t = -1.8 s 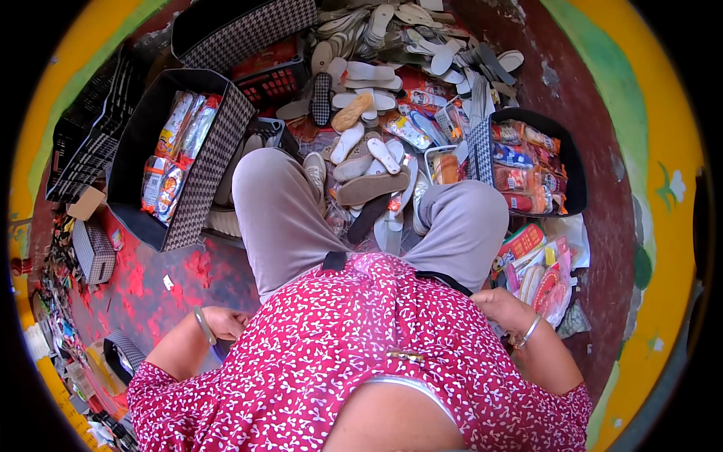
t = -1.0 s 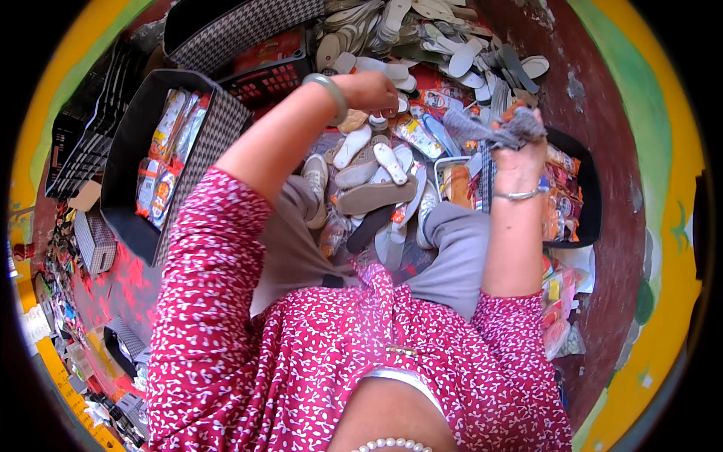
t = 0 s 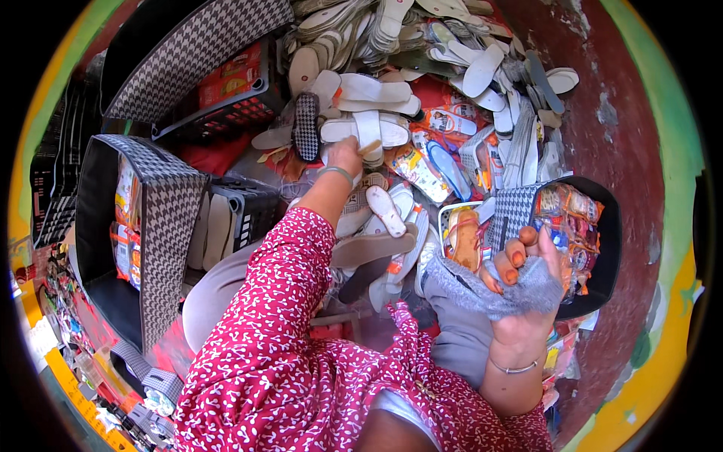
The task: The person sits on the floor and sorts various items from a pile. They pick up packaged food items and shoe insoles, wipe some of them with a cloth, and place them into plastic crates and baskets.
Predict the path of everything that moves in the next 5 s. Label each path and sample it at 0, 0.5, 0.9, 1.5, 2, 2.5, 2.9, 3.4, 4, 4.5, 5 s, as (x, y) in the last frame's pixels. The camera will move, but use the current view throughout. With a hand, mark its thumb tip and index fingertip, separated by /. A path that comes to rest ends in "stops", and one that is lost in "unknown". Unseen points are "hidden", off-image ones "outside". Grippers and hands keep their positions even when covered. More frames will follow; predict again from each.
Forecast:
gray cloth: (499, 293) (505, 274) (560, 260) (546, 275) (535, 278) (538, 270) (531, 278) (523, 283) (518, 286) (514, 287) (511, 287)
small yellow-orange insole: (368, 148) (394, 183) (336, 201) (359, 221) (376, 199) (333, 201) (371, 258) (392, 299) (337, 247) (349, 258) (351, 214)
small white insole: (385, 211) (385, 211) (385, 211) (385, 211) (392, 198) (345, 187) (355, 235) (355, 235) (355, 235) (364, 233) hidden
bunch of white, gray and brown insoles: (374, 251) (374, 251) (374, 251) (374, 251) (374, 251) (374, 251) (394, 239) (397, 236) (393, 246) stops
left hand: (359, 151)/(353, 143) (388, 148)/(395, 145) (336, 173)/(337, 168) (358, 196)/(352, 192) (372, 180)/(374, 178) (337, 181)/(342, 186) (378, 231)/(370, 224) (403, 273)/(400, 254) (349, 219)/(346, 210) (358, 234)/(354, 225) (341, 194)/(340, 185)
right hand: (551, 233)/(530, 236) (551, 226)/(531, 224) (608, 245)/(601, 238) (602, 244)/(592, 238) (588, 240)/(575, 238) (594, 238)/(581, 234) (586, 238)/(571, 235) (579, 240)/(562, 235) (573, 233)/(556, 234) (564, 233)/(545, 233) (557, 231)/(542, 231)

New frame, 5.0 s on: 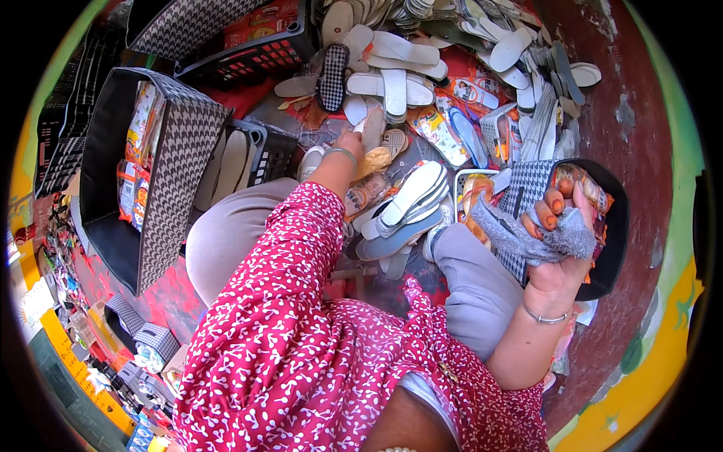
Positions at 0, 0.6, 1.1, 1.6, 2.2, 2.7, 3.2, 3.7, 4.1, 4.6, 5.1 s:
gray cloth: (535, 237) (530, 220) (531, 272) (530, 235) (464, 230) (465, 209) (483, 214) (440, 209) (452, 208) (466, 204) (447, 211)
pair of brown furry insoles with pale backing: (372, 128) (428, 112) (519, 201) (589, 140) (440, 140) (445, 133) (372, 59) (418, 82) (400, 113) (429, 87) (411, 98)
left hand: (360, 148)/(360, 139) (410, 126)/(416, 119) (455, 192)/(480, 205) (390, 122)/(398, 89) (428, 146)/(451, 104) (426, 138)/(454, 114) (357, 57)/(372, 41) (404, 95)/(425, 56) (376, 46)/(359, 2) (344, 28)/(380, 15) (382, 39)/(432, 34)
right hand: (580, 187)/(567, 184) (573, 188)/(560, 171) (545, 227)/(527, 196) (564, 198)/(565, 165) (470, 176)/(454, 150) (465, 159)/(455, 149) (497, 154)/(475, 141) (456, 150)/(435, 131) (456, 161)/(446, 140) (481, 151)/(461, 129) (456, 152)/(433, 134)

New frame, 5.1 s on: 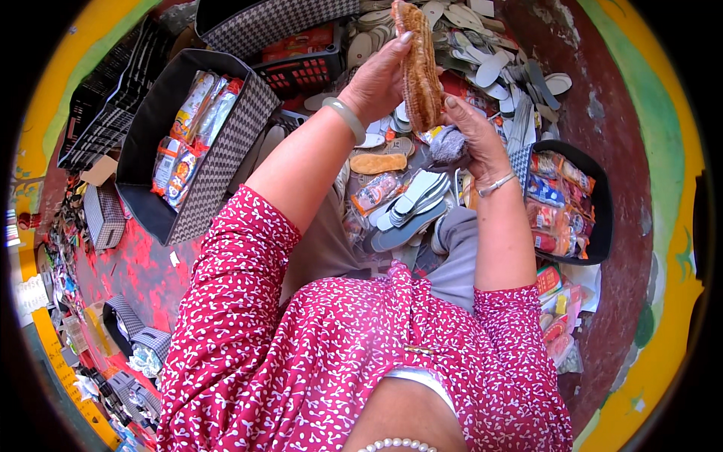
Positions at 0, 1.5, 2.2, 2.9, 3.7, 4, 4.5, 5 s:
gray cloth: (447, 145) (490, 85) (474, 141) (447, 135) (609, 260) (567, 252) (557, 246) (553, 251)
pair of brown furry insoles with pale backing: (419, 68) (434, 74) (476, 85) (472, 76) (618, 240) (577, 238) (582, 248) (574, 252)
left hand: (405, 37)/(427, 40) (431, 90)/(440, 54) (429, 62)/(432, 46) (439, 87)/(445, 73) (435, 101)/(444, 100) (441, 115)/(442, 115) (429, 127)/(430, 123) (417, 126)/(419, 123)
right hand: (447, 100)/(432, 99) (498, 96)/(512, 75) (503, 95)/(491, 83) (462, 98)/(451, 90) (618, 244)/(618, 240) (577, 235)/(577, 236) (569, 239)/(573, 242) (563, 246)/(563, 249)

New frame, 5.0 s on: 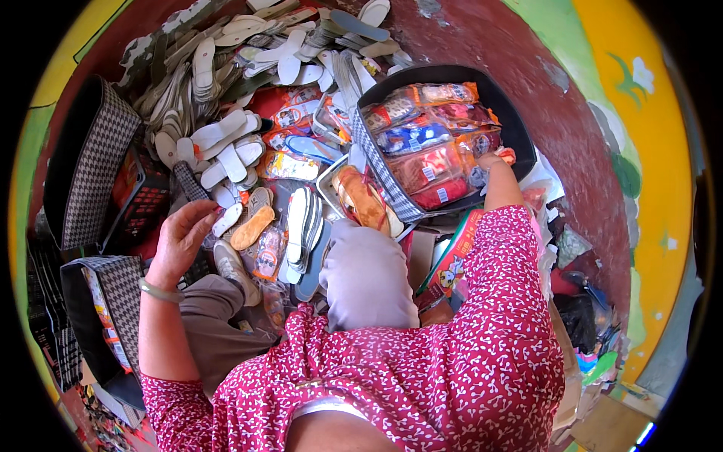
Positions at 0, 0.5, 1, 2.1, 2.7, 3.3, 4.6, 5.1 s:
gray cloth: (479, 173) (472, 127) (308, 205) (280, 119) (144, 230) (147, 167) (186, 136) (155, 184)
pair of brown furry insoles with pale backing: (504, 156) (488, 177) stops
insoles in clear and orange packet: (269, 252) (269, 252) (272, 245) (177, 205) (118, 249) (155, 243) (155, 249) (146, 219)
left hand: (211, 219)/(215, 209) (214, 212)/(214, 205) (272, 244)/(269, 244) (191, 188)/(213, 154) (129, 197)/(142, 179) (161, 198)/(181, 175) (162, 200)/(176, 173) (155, 185)/(161, 171)
right hand: (485, 162)/(489, 163) (450, 91)/(442, 92) (289, 141)/(283, 141) (304, 92)/(302, 74) (157, 222)/(131, 218) (167, 149)/(147, 137) (210, 120)/(186, 109) (175, 186)/(151, 185)

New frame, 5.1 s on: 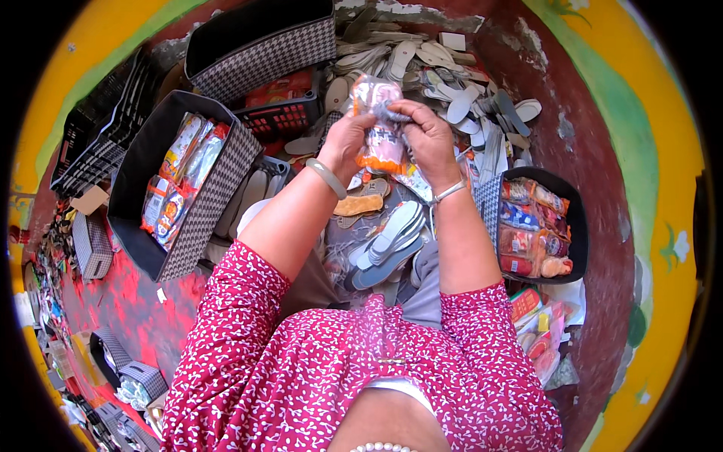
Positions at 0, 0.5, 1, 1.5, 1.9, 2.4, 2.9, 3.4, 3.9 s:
gray cloth: (393, 113) (358, 138) (403, 179) (391, 183) (364, 120) (390, 147) (453, 93) (370, 107) (392, 90)
insoles in clear and orange packet: (380, 125) (353, 110) (364, 102) (369, 109) (385, 106) (392, 121) (400, 134) (380, 123) (387, 123)
left hand: (374, 112)/(384, 108) (344, 101)/(358, 97) (355, 92)/(366, 84) (354, 91)/(373, 86) (366, 90)/(407, 94) (372, 101)/(402, 101) (403, 133)/(416, 115) (369, 112)/(382, 97) (383, 109)/(399, 106)
right hand: (405, 127)/(392, 110) (379, 156)/(359, 149) (400, 128)/(387, 128) (384, 139)/(387, 136) (365, 162)/(356, 130) (402, 126)/(395, 104) (461, 95)/(468, 70) (387, 139)/(369, 120) (405, 124)/(396, 99)

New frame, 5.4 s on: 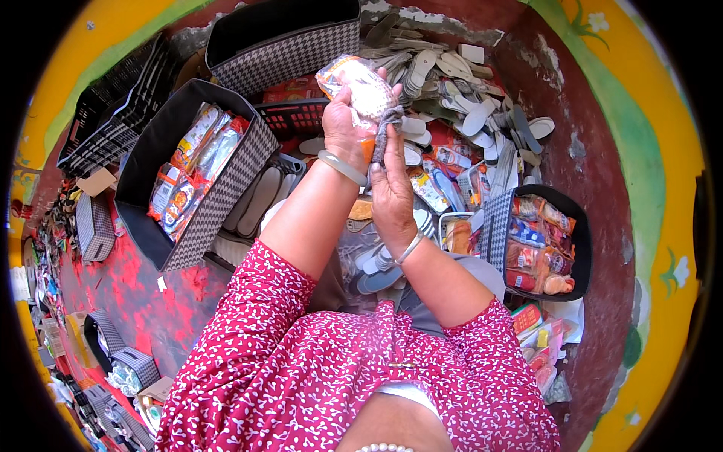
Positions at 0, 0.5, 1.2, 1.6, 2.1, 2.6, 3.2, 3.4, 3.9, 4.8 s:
gray cloth: (385, 131) (448, 137) (420, 112) (471, 128) (460, 160) (485, 132) (457, 109) (395, 123) (372, 151) (375, 184)
insoles in clear and orange packet: (358, 96) (370, 100) (412, 174) (425, 144) (423, 143) (452, 155) (418, 126) (388, 108) (356, 93) (361, 90)
left hand: (348, 85)/(364, 68) (357, 75)/(379, 65) (431, 163)/(442, 147) (427, 151)/(443, 114) (433, 138)/(436, 111) (452, 190)/(447, 124) (404, 105)/(431, 106) (382, 102)/(413, 103) (335, 91)/(365, 71) (352, 77)/(375, 66)
right hand: (377, 163)/(391, 124) (456, 141)/(465, 115) (433, 136)/(425, 110) (482, 129)/(481, 104) (474, 128)/(472, 104) (479, 121)/(480, 120) (457, 126)/(465, 93) (405, 150)/(389, 125) (375, 174)/(369, 143) (399, 170)/(394, 147)

